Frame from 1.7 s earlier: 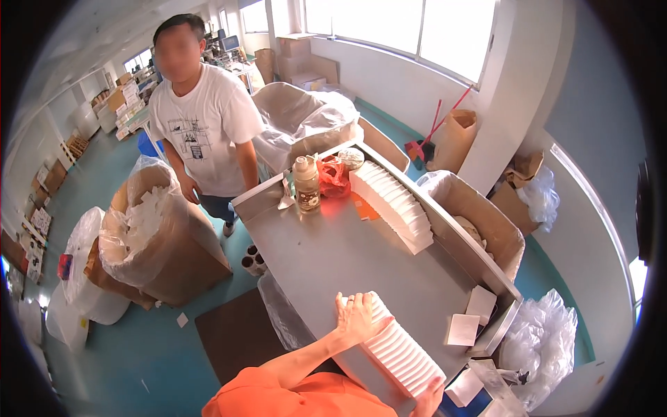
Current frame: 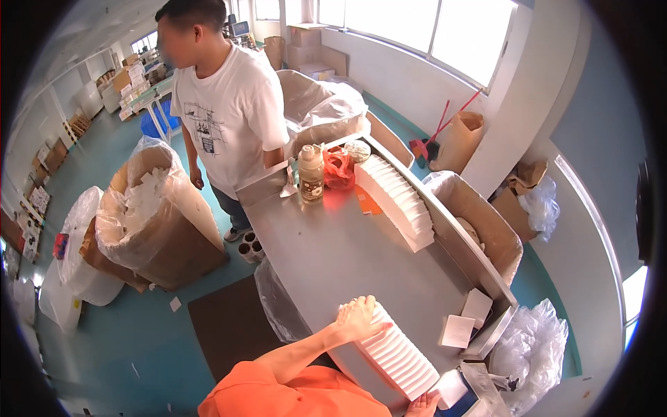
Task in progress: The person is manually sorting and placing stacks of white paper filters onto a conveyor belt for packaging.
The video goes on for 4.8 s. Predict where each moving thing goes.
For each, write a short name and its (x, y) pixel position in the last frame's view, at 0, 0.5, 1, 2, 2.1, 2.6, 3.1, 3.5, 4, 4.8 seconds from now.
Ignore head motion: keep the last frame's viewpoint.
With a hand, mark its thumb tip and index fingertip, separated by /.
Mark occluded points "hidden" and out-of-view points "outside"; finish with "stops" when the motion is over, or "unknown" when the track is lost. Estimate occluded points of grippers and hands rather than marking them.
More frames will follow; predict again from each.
left hand: (389, 325)/(370, 305) (391, 323)/(373, 306) (389, 321)/(375, 302) (394, 338)/(384, 299) (399, 343)/(389, 305) (402, 350)/(393, 310) (402, 349)/(392, 307) (403, 355)/(395, 312) (407, 367)/(408, 323) (414, 372)/(421, 335)
right hand: (432, 394)/(425, 385) (415, 395)/(417, 391) (426, 382)/(415, 373) (431, 389)/(424, 382) (429, 375)/(423, 369) (432, 384)/(426, 378) (425, 390)/(421, 384) (424, 380)/(413, 371) (423, 369)/(418, 363) (426, 369)/(419, 361)

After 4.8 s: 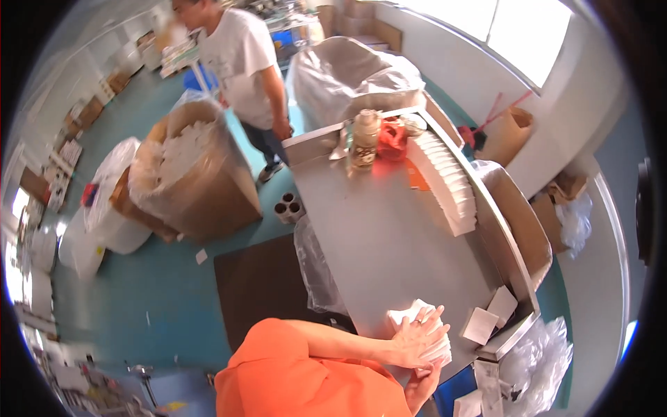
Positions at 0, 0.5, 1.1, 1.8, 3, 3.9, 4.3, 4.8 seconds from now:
long row of white paper filters: (420, 334) (415, 337) (420, 349) (425, 335) (431, 350) (428, 354) (428, 358) (427, 342)
small stack of white paper filters: hidden hidden hidden hidden (456, 376) outside stops
left hand: (431, 359)/(446, 323) (423, 361)/(441, 332) (421, 367)/(444, 339) (420, 354)/(445, 330) (430, 356)/(434, 320) (426, 365)/(440, 332) (425, 362)/(434, 338) (421, 363)/(435, 329)
right hand: (441, 359)/(436, 349) (431, 379)/(427, 369) (436, 366)/(432, 360) (434, 377)/(438, 372) (436, 384)/(432, 377) (431, 369)/(427, 363) (435, 364)/(430, 362) (433, 355)/(425, 348)

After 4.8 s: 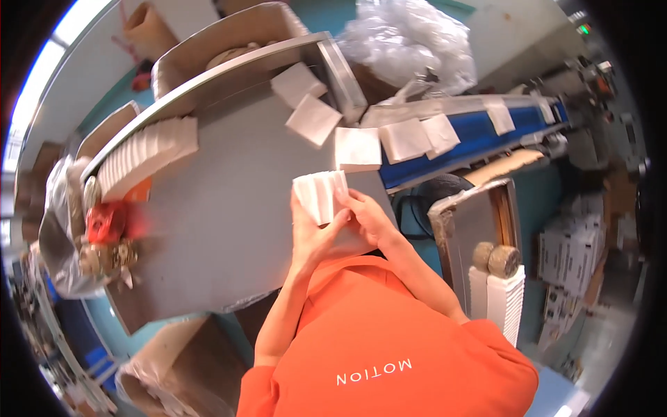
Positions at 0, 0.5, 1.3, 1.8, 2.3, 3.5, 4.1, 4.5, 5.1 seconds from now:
long row of white paper filters: (320, 195) (317, 193) (316, 192) (322, 191) (294, 189) (238, 207) (255, 194) (258, 189) (259, 188)
small stack of white paper filters: (357, 148) (357, 148) (357, 148) (464, 125) (495, 125) hidden hidden hidden hidden
left hand: (343, 211)/(305, 183) (331, 208)/(297, 179) (325, 210)/(306, 181) (319, 205)/(308, 188) (283, 199)/(276, 190) (233, 218)/(238, 210) (247, 209)/(247, 207) (253, 204)/(250, 203) (255, 203)/(253, 202)
right hand: (339, 189)/(331, 193) (339, 190)/(332, 189) (382, 163)/(378, 173) (456, 136)/(463, 131) (510, 128)/(520, 126) (419, 144)/(424, 140) (310, 114)/(303, 110) (318, 110)/(310, 107) (347, 174)/(348, 165)

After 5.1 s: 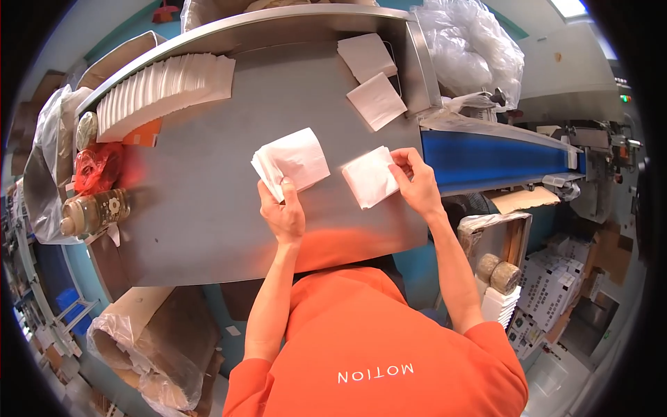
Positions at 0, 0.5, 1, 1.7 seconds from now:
long row of white paper filters: (291, 163) (315, 168) (385, 179) (420, 147)
small stack of white paper filters: (372, 176) (451, 150) (500, 150) (500, 150)
left hand: (284, 179)/(280, 177) (311, 183)/(302, 171) (375, 192)/(367, 172) (412, 176)/(422, 150)
right hand: (391, 169)/(394, 159) (421, 168)/(432, 153) (391, 182)/(392, 181) (445, 184)/(435, 181)

